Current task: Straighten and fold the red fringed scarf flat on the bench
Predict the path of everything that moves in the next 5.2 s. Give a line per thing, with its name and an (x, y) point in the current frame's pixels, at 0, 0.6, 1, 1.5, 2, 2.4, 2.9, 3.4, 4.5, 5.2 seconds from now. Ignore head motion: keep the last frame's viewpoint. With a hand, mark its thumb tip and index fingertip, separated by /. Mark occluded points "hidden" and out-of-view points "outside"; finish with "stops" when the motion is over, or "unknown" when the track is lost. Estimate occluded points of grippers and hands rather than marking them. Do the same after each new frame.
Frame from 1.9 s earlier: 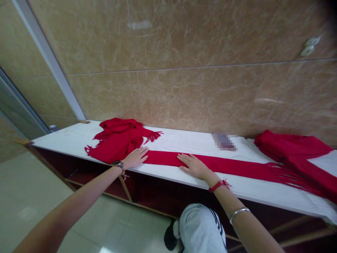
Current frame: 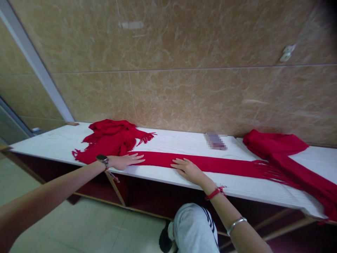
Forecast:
red fringed scarf: (161, 160) (168, 160) (163, 160) (153, 158) (155, 158) (157, 156) (173, 158) stops
left hand: (126, 163)/(145, 161) (166, 162)/(169, 156) (145, 157)/(146, 151) (171, 159)/(174, 154) (171, 159)/(174, 153) (171, 158)/(175, 152) (206, 156)/(204, 155) (206, 157)/(203, 156) (212, 154)/(210, 154) (210, 152)/(211, 151)
right hand: (177, 170)/(170, 166) (184, 165)/(181, 157) (184, 164)/(181, 157) (179, 163)/(177, 154) (252, 172)/(244, 167) (222, 170)/(216, 163) (224, 172)/(221, 170) (213, 169)/(207, 168) (211, 164)/(206, 159) (213, 165)/(209, 160)

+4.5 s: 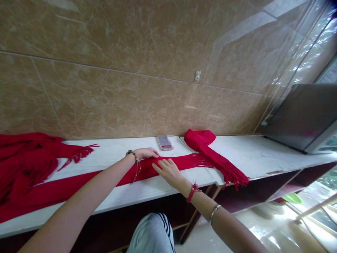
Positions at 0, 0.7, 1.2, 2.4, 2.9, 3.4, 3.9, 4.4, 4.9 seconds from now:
red fringed scarf: (117, 176) (118, 176) (114, 165) (125, 174) (100, 185) (96, 188) (97, 189) (98, 189) (93, 188)
left hand: (159, 160)/(159, 160) (158, 158)/(159, 156) (176, 142)/(179, 140) (124, 179)/(128, 163) (45, 196)/(58, 171) outside (10, 194)/(21, 177) outside (25, 190)/(37, 173)
right hand: (158, 171)/(154, 167) (161, 171)/(157, 167) (181, 151)/(173, 145) (183, 159)/(177, 148) (125, 180)/(120, 168) (120, 180)/(116, 174) (121, 181)/(118, 175) (121, 181)/(116, 176) (120, 178)/(113, 174)

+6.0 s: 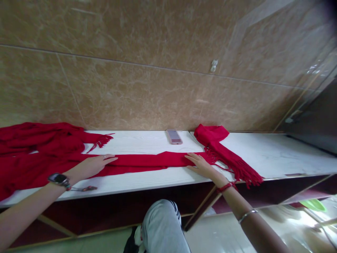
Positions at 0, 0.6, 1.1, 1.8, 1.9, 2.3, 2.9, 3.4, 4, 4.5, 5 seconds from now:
red fringed scarf: (124, 164) (113, 164) (113, 164) (112, 168) (111, 168) (118, 167) (105, 168) (91, 169) (103, 167) (107, 167) (110, 166)
left hand: (105, 161)/(118, 157) (84, 163)/(90, 157) (72, 157)/(82, 154) (58, 179)/(72, 178) (57, 180)/(71, 179) (104, 170)/(114, 164) (90, 174)/(102, 165) (121, 167)/(126, 159) (121, 165)/(126, 157) (149, 157)/(147, 157) (153, 157)/(153, 157)
right hand: (188, 166)/(184, 156) (180, 162)/(174, 160) (149, 162)/(145, 161) (156, 169)/(147, 166) (156, 170)/(147, 168) (142, 173)/(135, 164) (135, 173)/(133, 162) (142, 168)/(140, 158) (167, 165)/(164, 157) (155, 168)/(152, 166) (152, 169)/(145, 167)

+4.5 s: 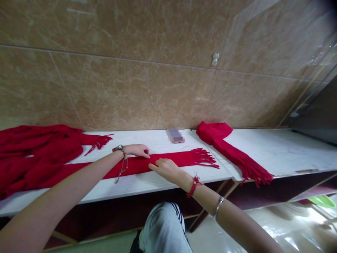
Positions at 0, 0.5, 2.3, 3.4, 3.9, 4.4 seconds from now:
red fringed scarf: (105, 170) (109, 169) (112, 166) (127, 166) (129, 168) (130, 169)
left hand: (150, 158)/(147, 158) (154, 158)/(154, 157) (167, 117)/(166, 119) (166, 141)/(162, 143) (169, 150)/(166, 152) (168, 150)/(165, 153)
right hand: (156, 169)/(153, 168) (154, 171)/(146, 169) unknown

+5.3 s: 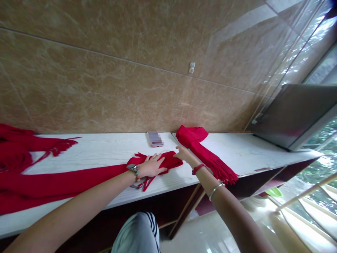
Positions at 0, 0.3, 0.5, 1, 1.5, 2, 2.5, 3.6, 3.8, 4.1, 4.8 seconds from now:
red fringed scarf: (90, 179) (88, 180) (84, 180) (73, 185) (73, 185) (76, 184) (90, 178) (87, 180) (90, 179) (82, 180) (79, 180)
left hand: (168, 169)/(167, 158) (169, 162)/(164, 147) (165, 136)/(165, 130) (150, 119)/(152, 120) (158, 136)/(158, 127) (141, 131)/(144, 121) (161, 168)/(163, 157) (160, 175)/(162, 172) (154, 172)/(157, 175) (147, 174)/(151, 174) (149, 165)/(154, 161)
right hand: (175, 154)/(175, 150) (172, 145)/(172, 146) (169, 138)/(166, 132) (164, 132)/(162, 133) (162, 121)/(163, 123) (154, 129)/(153, 130) (182, 155)/(183, 156) (182, 155)/(181, 149) (182, 156)/(182, 150) (181, 154)/(178, 148) (169, 159)/(167, 153)

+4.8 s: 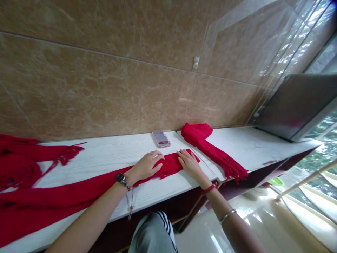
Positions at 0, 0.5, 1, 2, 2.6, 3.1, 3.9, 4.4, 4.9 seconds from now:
red fringed scarf: (92, 188) (88, 192) (74, 196) (80, 193) (81, 192) (82, 192) (82, 194) (71, 199) (73, 197)
left hand: (161, 167)/(165, 162) (161, 173)/(165, 162) (158, 173)/(158, 160) (157, 173)/(155, 158) (157, 173)/(156, 159) (157, 173)/(156, 159) (138, 174)/(142, 161) (138, 176)/(144, 169) (137, 176)/(143, 169)
right hand: (179, 159)/(176, 153) (180, 158)/(177, 151) (174, 162)/(171, 155) (167, 162)/(163, 155) (167, 163)/(163, 155) (182, 156)/(179, 149) (162, 161)/(158, 158) (162, 162)/(158, 159) (158, 179)/(149, 177)

